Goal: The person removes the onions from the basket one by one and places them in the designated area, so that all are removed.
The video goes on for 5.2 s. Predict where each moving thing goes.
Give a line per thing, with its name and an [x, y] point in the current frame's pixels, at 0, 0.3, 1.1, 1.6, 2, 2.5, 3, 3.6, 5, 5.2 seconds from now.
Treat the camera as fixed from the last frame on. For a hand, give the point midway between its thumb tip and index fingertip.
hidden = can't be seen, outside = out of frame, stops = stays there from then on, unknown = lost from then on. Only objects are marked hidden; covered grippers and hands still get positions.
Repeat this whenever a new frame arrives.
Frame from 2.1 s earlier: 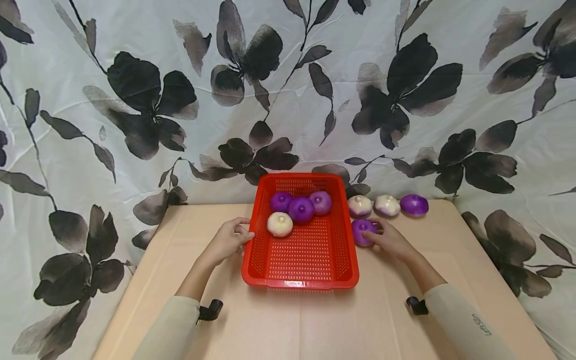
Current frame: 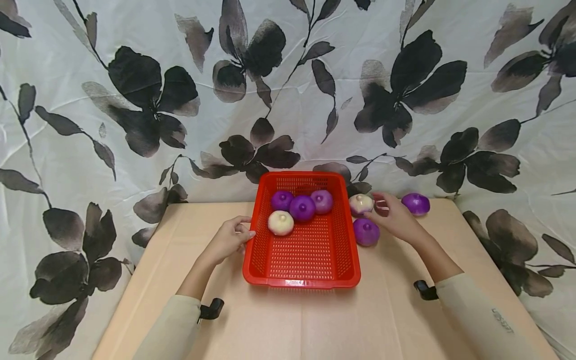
large dark purple onion: [302, 208] [302, 208] [302, 208] [300, 207] [299, 206] [300, 207] [303, 196] [325, 177] [397, 219] [399, 224]
right hand: [367, 204] [342, 192] [295, 196] [295, 205] [296, 207] [297, 208] [300, 197] [322, 177] [400, 216] [402, 221]

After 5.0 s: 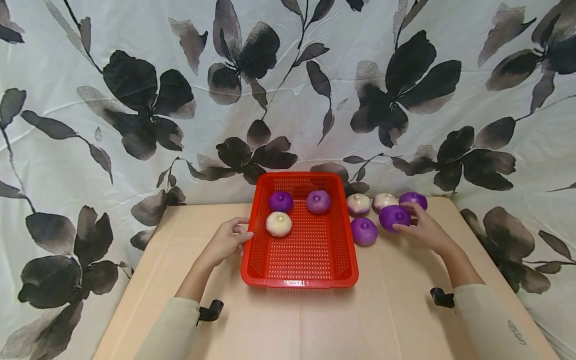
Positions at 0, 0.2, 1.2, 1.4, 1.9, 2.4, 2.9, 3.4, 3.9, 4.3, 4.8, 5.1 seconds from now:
right hand: [397, 215] [399, 220] [397, 221] [397, 221] [397, 220] [397, 220] [400, 214] [368, 190] [318, 185] [294, 196] [279, 215] [276, 221]

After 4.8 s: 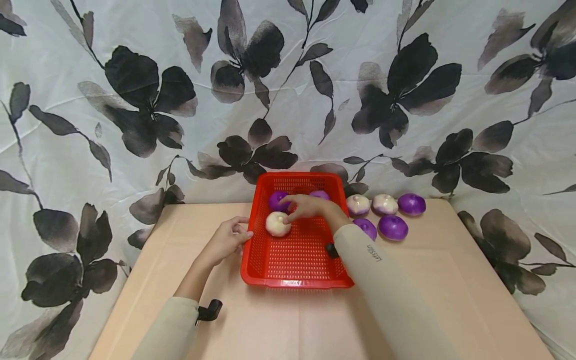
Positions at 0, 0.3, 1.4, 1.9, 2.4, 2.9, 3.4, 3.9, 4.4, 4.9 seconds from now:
white onion: [278, 224] [278, 224] [278, 225] [284, 216] [301, 202] [340, 197] [388, 197] [427, 209] [427, 226] [426, 227]
right hand: [279, 215] [276, 220] [272, 226] [278, 218] [295, 204] [336, 196] [387, 195] [426, 207] [431, 222] [431, 223]

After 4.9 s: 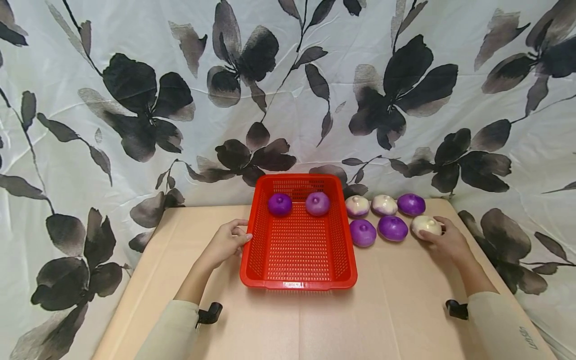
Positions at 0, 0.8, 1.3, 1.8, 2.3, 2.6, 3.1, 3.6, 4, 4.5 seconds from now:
right hand: [431, 223] [429, 223] [428, 223] [429, 222] [412, 204] [390, 194] [345, 178] [318, 171] [312, 175] [311, 187]

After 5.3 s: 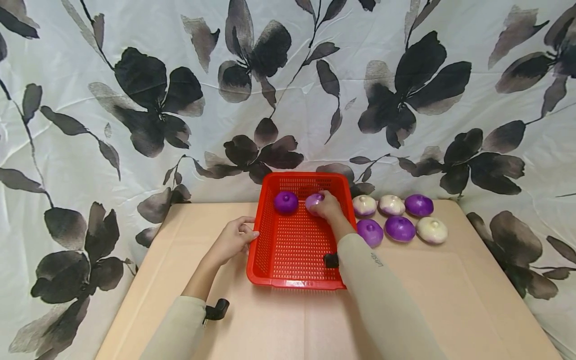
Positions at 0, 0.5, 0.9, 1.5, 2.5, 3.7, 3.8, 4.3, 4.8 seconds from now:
light purple onion: [317, 204] [317, 203] [318, 192] [328, 182] [380, 233] [377, 266] stops
right hand: [313, 200] [313, 199] [315, 188] [320, 179] [377, 232] [373, 268] stops

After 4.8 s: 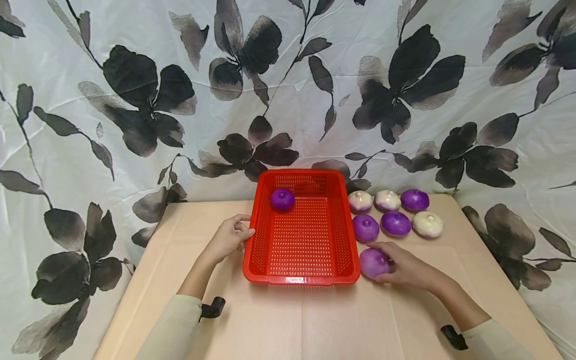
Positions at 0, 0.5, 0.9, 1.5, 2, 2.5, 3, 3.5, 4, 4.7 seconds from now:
small dark purple onion: [283, 199] [283, 199] [283, 199] [283, 199] [283, 199] [283, 199] [279, 199] [280, 199] [281, 187] [309, 172]
right hand: [371, 263] [371, 263] [382, 249] [343, 198] [299, 186] [283, 194] [278, 198] [278, 200] [279, 187] [304, 171]

